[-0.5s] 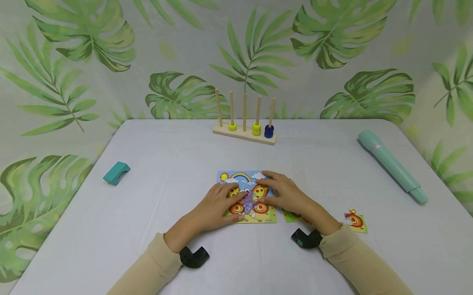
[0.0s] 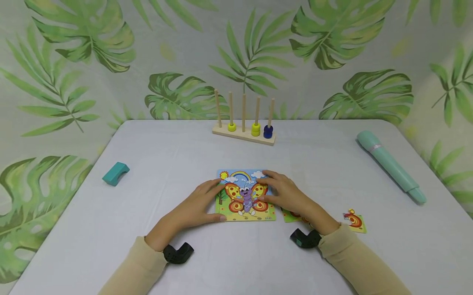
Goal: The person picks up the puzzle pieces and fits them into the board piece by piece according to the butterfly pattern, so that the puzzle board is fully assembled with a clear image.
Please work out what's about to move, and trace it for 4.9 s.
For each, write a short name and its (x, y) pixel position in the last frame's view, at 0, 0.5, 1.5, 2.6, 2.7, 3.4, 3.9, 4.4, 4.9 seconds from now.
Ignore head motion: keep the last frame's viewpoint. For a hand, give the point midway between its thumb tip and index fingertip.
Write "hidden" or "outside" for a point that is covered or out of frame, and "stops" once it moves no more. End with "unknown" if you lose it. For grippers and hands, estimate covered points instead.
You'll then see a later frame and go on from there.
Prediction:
green puzzle piece with tree: (289, 216) (289, 216) (292, 212) (235, 203) (231, 202) (226, 203) stops
right hand: (260, 188) (262, 186) (289, 209) (247, 199) (241, 201) (229, 204) stops

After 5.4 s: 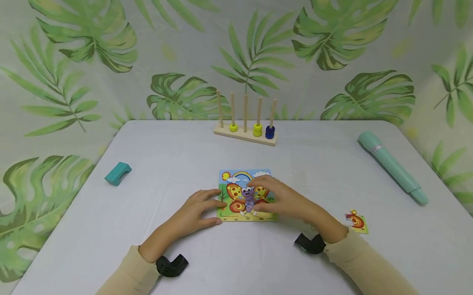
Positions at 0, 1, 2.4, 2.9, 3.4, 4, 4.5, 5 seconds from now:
puzzle piece with purple butterfly body: (319, 219) (318, 220) (245, 206) stops
left hand: (227, 213) (227, 212) (227, 212) (231, 213) (235, 215) (234, 215) (235, 214) (241, 214)
right hand: (253, 197) (314, 220) (249, 206) (244, 208) (243, 208) (248, 207) (252, 208) (252, 205)

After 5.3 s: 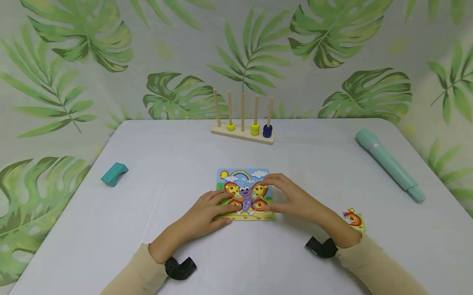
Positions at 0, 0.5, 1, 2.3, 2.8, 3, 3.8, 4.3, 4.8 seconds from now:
puzzle piece with red lower wing: (355, 219) (355, 219) (354, 219) (334, 209) (273, 205) (267, 205) (261, 204) stops
right hand: (265, 196) (332, 200) (353, 213) (333, 208) (274, 204) (268, 204) (261, 204) stops

